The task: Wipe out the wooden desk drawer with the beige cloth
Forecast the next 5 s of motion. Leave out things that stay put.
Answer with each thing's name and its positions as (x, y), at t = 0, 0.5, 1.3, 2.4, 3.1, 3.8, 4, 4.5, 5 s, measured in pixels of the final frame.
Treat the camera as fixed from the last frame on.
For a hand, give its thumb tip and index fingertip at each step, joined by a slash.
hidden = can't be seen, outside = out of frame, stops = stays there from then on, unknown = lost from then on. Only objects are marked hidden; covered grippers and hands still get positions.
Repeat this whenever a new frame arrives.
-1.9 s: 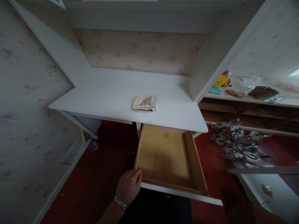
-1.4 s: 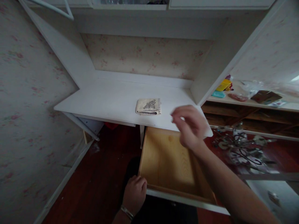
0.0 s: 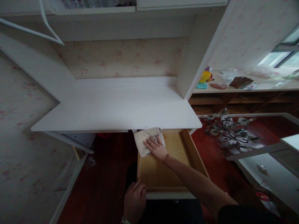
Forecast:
beige cloth: (149, 141) (155, 143) (180, 168) (155, 143) (178, 166) (152, 153) (152, 144) (171, 144) (178, 162)
right hand: (151, 148)/(144, 142) (155, 153)/(151, 142) (184, 184)/(176, 173) (156, 149)/(152, 141) (182, 180)/(174, 167) (149, 162)/(145, 146) (149, 152)/(145, 139) (171, 154)/(165, 139) (183, 176)/(173, 159)

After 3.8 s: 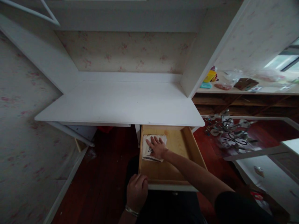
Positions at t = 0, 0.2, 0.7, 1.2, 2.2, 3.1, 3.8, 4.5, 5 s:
beige cloth: (154, 147) (154, 139) (172, 140) (179, 158) (153, 151) (176, 145) (168, 161) (154, 140) (176, 143)
right hand: (151, 156)/(147, 141) (151, 147)/(147, 134) (172, 150)/(167, 135) (183, 171)/(174, 155) (151, 161)/(146, 147) (178, 155)/(172, 142) (169, 174)/(162, 159) (148, 148)/(149, 136) (177, 154)/(172, 142)

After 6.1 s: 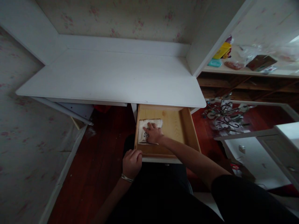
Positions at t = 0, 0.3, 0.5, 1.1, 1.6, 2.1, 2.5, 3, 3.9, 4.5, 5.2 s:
beige cloth: (150, 131) (150, 120) (151, 118) (174, 128) (170, 140) (149, 132) (154, 118) (175, 136) (149, 134) (151, 126) (157, 115)
right hand: (147, 140)/(143, 128) (144, 127)/(143, 117) (146, 125)/(145, 114) (176, 137)/(171, 125) (170, 151)/(165, 137) (146, 139)/(143, 128) (152, 124)/(151, 116) (178, 147)/(173, 135) (148, 150)/(145, 133) (153, 130)/(148, 129) (159, 117)/(157, 118)

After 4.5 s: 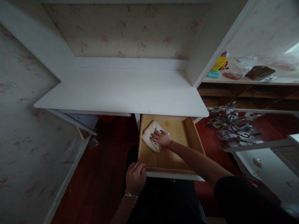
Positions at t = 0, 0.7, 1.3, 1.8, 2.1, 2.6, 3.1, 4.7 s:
beige cloth: (154, 136) (160, 125) (184, 145) (175, 161) (154, 152) (146, 126) (151, 126) (145, 144)
right hand: (157, 140)/(151, 139) (162, 127)/(160, 128) (192, 149)/(188, 148) (180, 166)/(178, 164) (152, 155)/(151, 154) (143, 125)/(143, 123) (153, 130)/(149, 131) (142, 139)/(141, 137)

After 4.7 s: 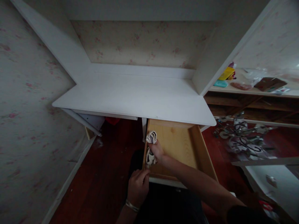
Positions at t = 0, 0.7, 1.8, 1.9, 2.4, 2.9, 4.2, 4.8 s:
beige cloth: (151, 147) (145, 147) (146, 130) (145, 134) (146, 169) (193, 184) (200, 147) (160, 180)
left hand: (146, 174)/(151, 172) (145, 185)/(152, 181) (147, 187)/(153, 178) (146, 188)/(152, 178) (144, 183)/(150, 184) (158, 167)/(159, 161) (156, 168)/(160, 164) (137, 159)/(139, 158)
right hand: (148, 143)/(147, 141) (151, 157)/(143, 148) (148, 134)/(143, 130) (147, 141)/(141, 135) (158, 177)/(150, 178) (210, 193)/(193, 187) (211, 153)/(199, 146) (160, 189)/(154, 175)

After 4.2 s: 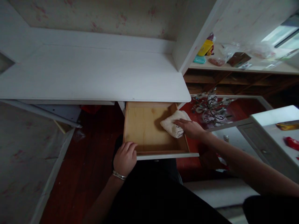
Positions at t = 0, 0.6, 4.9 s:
beige cloth: (175, 123) (136, 160) (163, 110)
wooden desk drawer with white front: (154, 129) (153, 129) (150, 109)
left hand: (133, 149)/(138, 145) (109, 146)/(112, 144) (114, 91)/(110, 87)
right hand: (184, 127)/(175, 123) (136, 167)/(129, 156) (161, 106)/(163, 106)

